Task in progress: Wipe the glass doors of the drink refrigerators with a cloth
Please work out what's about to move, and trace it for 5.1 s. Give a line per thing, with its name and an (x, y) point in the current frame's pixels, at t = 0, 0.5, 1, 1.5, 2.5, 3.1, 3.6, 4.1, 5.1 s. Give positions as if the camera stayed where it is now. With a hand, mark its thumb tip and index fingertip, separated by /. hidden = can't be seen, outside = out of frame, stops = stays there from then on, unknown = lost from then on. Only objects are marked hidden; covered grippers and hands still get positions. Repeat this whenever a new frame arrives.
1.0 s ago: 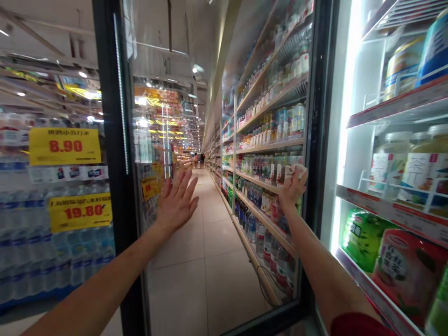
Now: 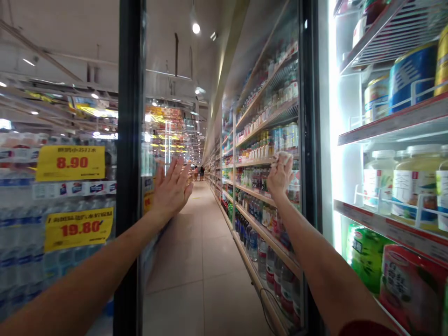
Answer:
small white cloth: (284, 160) (279, 157) (259, 157) (242, 155) (150, 185) (203, 194) (253, 181) (280, 192) (288, 220)
left hand: (191, 184)/(191, 164) (188, 185)/(190, 165) (186, 186)/(189, 167) (174, 186)/(173, 166) (129, 185)/(122, 158) (179, 201)/(181, 178) (201, 219)/(204, 201) (201, 218)/(205, 200) (205, 232)/(209, 212)
right hand: (274, 167)/(279, 156) (270, 165)/(272, 153) (250, 169)/(253, 155) (234, 166)/(235, 151) (163, 203)/(146, 194) (211, 203)/(199, 196) (248, 199)/(246, 185) (273, 205)/(274, 192) (277, 230)/(282, 216)

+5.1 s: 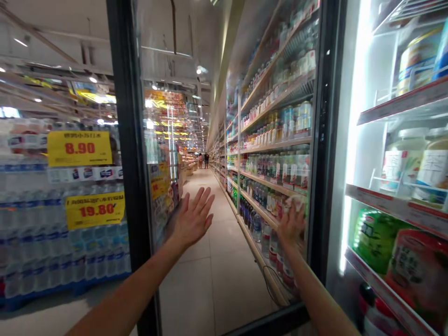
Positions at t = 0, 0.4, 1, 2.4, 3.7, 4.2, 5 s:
small white cloth: (295, 204) (257, 214) (292, 214) (267, 236) (184, 282) (242, 247) (274, 236)
left hand: (212, 214)/(216, 195) (212, 220)/(215, 202) (211, 227)/(214, 207) (198, 268)/(202, 247) (169, 295)/(165, 272) (188, 291)/(188, 268) (202, 266)/(200, 246)
right hand: (284, 214)/(289, 200) (257, 230)/(253, 217) (280, 223)/(287, 211) (258, 251)/(261, 235) (187, 300)/(179, 289) (234, 272)/(235, 254) (261, 248)/(268, 235)

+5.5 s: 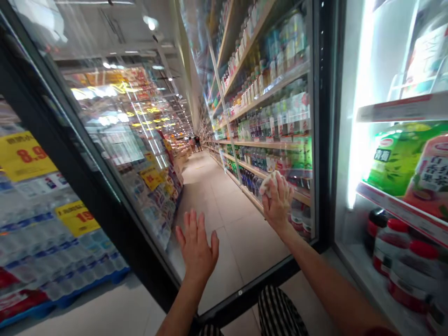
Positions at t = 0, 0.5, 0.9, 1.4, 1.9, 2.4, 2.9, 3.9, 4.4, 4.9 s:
small white cloth: (272, 185) (251, 197) (248, 200) (248, 190) (266, 168) (259, 154) (269, 131) (200, 108) (199, 79) (191, 65)
left hand: (212, 229)/(201, 212) (214, 224)/(205, 207) (213, 224)/(205, 207) (212, 224)/(205, 207) (205, 218)/(196, 201) (190, 204)/(180, 184) (176, 198)/(166, 176) (203, 119)/(210, 102) (205, 101)/(214, 85) (206, 83)/(212, 65)
right hand: (265, 195)/(269, 180) (258, 203)/(249, 193) (252, 206)/(243, 196) (253, 199)/(244, 189) (266, 179)/(262, 165) (260, 165)/(253, 150) (264, 146)/(262, 127) (256, 148)/(258, 128) stops

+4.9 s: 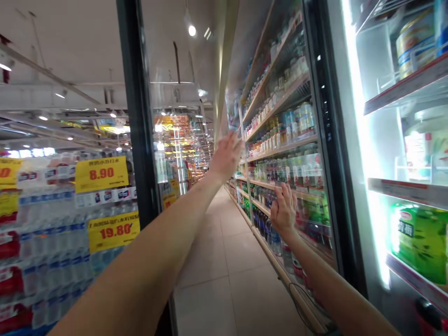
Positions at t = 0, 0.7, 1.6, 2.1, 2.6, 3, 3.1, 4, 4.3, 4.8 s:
small white cloth: (232, 145) (217, 183) (229, 198) (220, 185) (205, 194) (207, 221) (200, 205) (277, 185) (287, 180) (287, 196)
left hand: (239, 155)/(245, 145) (212, 189)/(226, 180) (226, 210)/(240, 198) (222, 197)/(234, 185) (208, 215)/(221, 202) (207, 237)/(221, 227) (204, 225)/(216, 212) (281, 197)/(288, 189) (294, 195)/(300, 187) (291, 214)/(298, 206)
right hand: (274, 202)/(275, 187) (274, 204)/(276, 188) (266, 210)/(266, 194) (268, 209)/(266, 193) (268, 209)/(266, 194) (268, 210)/(266, 194) (268, 210)/(268, 194) (311, 211)/(313, 195) (324, 214)/(326, 197) (325, 223)/(325, 207)

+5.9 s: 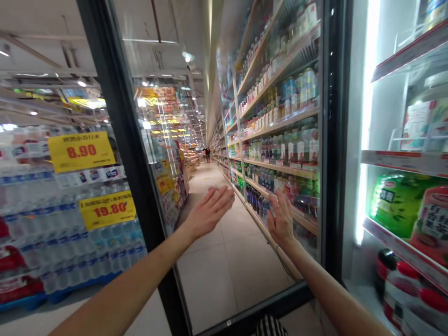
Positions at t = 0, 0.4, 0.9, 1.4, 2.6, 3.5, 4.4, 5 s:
small white cloth: (223, 196) (211, 209) (211, 212) (218, 199) (235, 188) (287, 190) (269, 186) (269, 202)
left hand: (222, 212)/(235, 202) (211, 221)/(223, 210) (211, 229)/(223, 220) (218, 217)/(229, 207) (236, 204)/(248, 191) (224, 228)/(221, 209) stops
right hand: (270, 212)/(271, 195) (257, 215)/(256, 198) (253, 219)/(251, 202) (255, 223)/(254, 206) (271, 223)/(270, 207) (281, 199)/(284, 185) (261, 198)/(263, 182) (261, 211)/(259, 202)

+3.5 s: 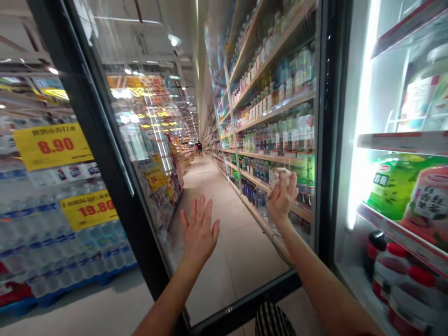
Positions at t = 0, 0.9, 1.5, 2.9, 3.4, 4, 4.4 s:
small white cloth: (281, 178) (262, 174) (262, 192) (276, 202) (285, 188) (287, 174) (290, 169)
right hand: (275, 187)/(278, 173) (254, 187)/(256, 170) (255, 200)/(252, 191) (271, 209)/(278, 195) (280, 195)/(288, 181) (282, 182)/(290, 167) (286, 176)/(291, 161)

